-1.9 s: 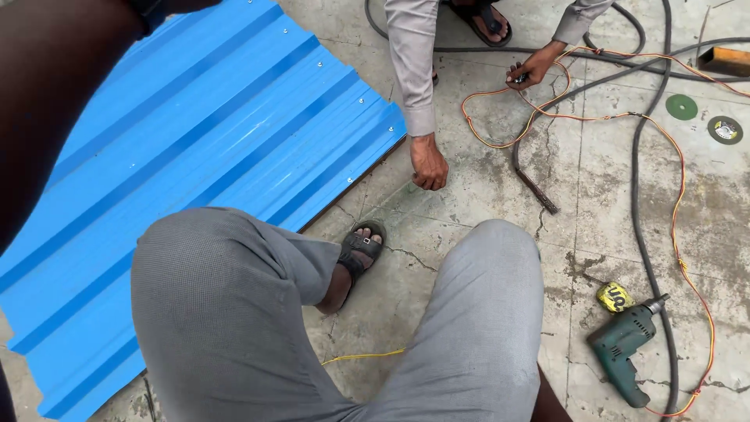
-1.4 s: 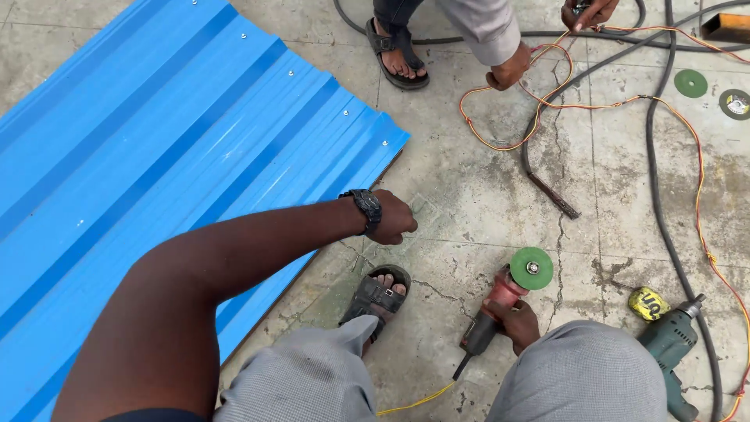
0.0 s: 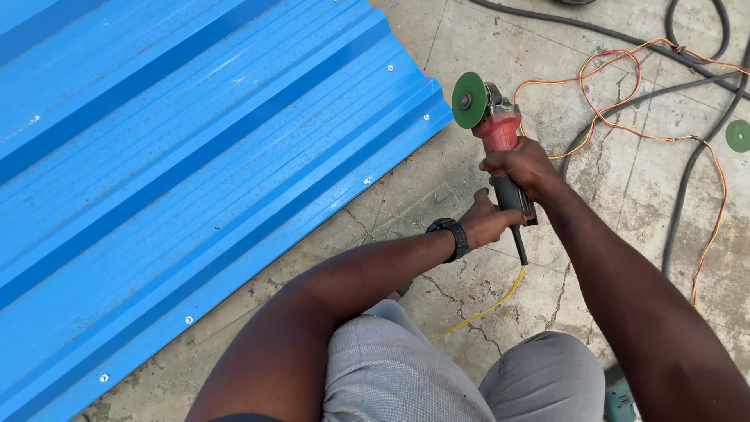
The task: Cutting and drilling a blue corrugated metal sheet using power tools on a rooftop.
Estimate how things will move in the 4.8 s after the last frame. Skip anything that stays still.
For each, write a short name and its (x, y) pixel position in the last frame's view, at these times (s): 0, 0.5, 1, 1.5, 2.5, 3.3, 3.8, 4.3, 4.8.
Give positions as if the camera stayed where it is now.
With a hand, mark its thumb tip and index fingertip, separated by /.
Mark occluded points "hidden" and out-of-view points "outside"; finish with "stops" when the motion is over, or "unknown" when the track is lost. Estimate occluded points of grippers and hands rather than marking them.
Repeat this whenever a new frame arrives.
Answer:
red angle grinder with green disc: (500, 143) (460, 140) (455, 141) (456, 140) (458, 136) (455, 135) (464, 137) (452, 149) (447, 151)
left hand: (519, 219)/(485, 194) (473, 137)/(480, 152) (464, 142)/(469, 153) (464, 142)/(470, 153) (468, 136)/(474, 149) (464, 135)/(471, 148) (474, 137)/(476, 149) (461, 150)/(465, 162) (455, 154)/(460, 166)
right hand: (487, 163)/(495, 155) (464, 154)/(471, 144) (456, 158)/(463, 145) (453, 159)/(465, 146) (460, 154)/(468, 143) (456, 152)/(466, 141) (463, 155)/(473, 141) (454, 168)/(459, 154) (449, 172)/(455, 157)

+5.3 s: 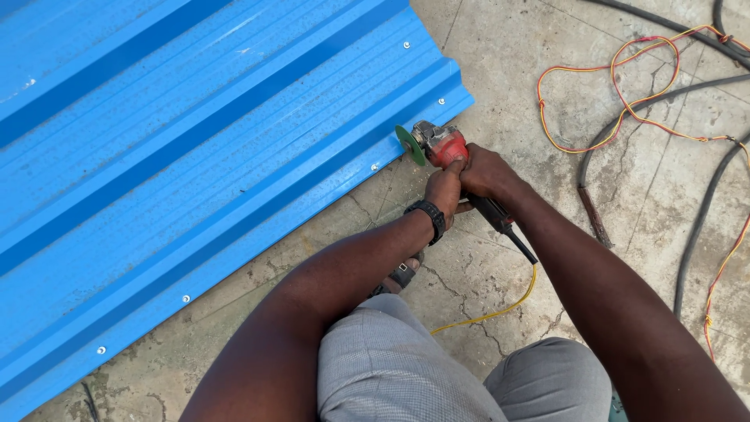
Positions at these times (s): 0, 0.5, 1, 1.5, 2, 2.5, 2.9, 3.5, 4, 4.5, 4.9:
red angle grinder with green disc: (452, 154) (450, 155) (447, 154) (451, 153) (498, 162) (394, 171) (375, 182) stops
left hand: (460, 158)/(467, 170) (457, 158)/(466, 169) (454, 156)/(463, 169) (459, 157)/(465, 170) (494, 212)/(483, 170) (364, 221)/(363, 175) (332, 231)/(343, 181) (342, 230)/(352, 179) stops
right hand: (451, 176)/(462, 159) (455, 175)/(465, 161) (451, 176)/(462, 159) (455, 178)/(464, 160) (480, 168)/(491, 162) (371, 170)/(380, 171) (355, 184)/(356, 183) (369, 183)/(366, 183) (366, 181)/(363, 180) stops

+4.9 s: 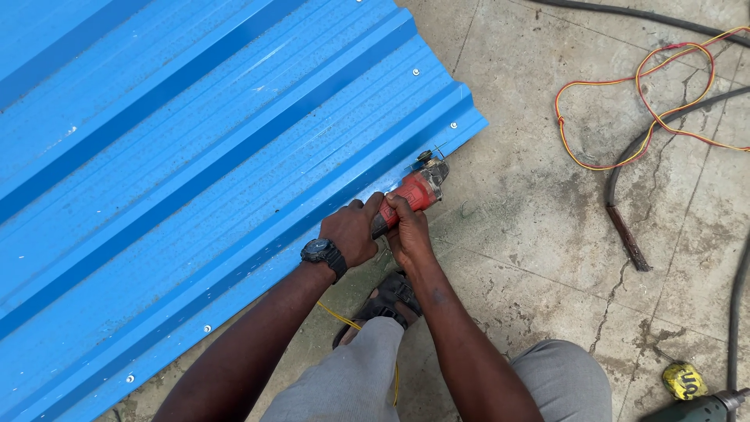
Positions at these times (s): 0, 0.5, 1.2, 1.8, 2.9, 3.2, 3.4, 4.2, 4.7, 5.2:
red angle grinder with green disc: (408, 195) (407, 193) (406, 192) (406, 189) (393, 203) (399, 198) (399, 195) (361, 235) (388, 211) (402, 208)
left hand: (371, 245)/(378, 194) (371, 244)/(377, 194) (369, 243)/(377, 195) (371, 239)/(377, 195) (357, 258)/(362, 206) (363, 251)/(367, 200) (365, 250)/(369, 200) (336, 296)/(328, 242) (356, 271)/(354, 216) (369, 263)/(372, 212)
right hand: (394, 197)/(391, 196) (394, 196)/(389, 195) (391, 194)/(387, 194) (391, 189)/(388, 190) (374, 204)/(372, 205) (380, 197)/(378, 199) (381, 196)/(379, 198) (340, 245)/(342, 243) (369, 219)/(368, 218) (386, 212)/(384, 211)

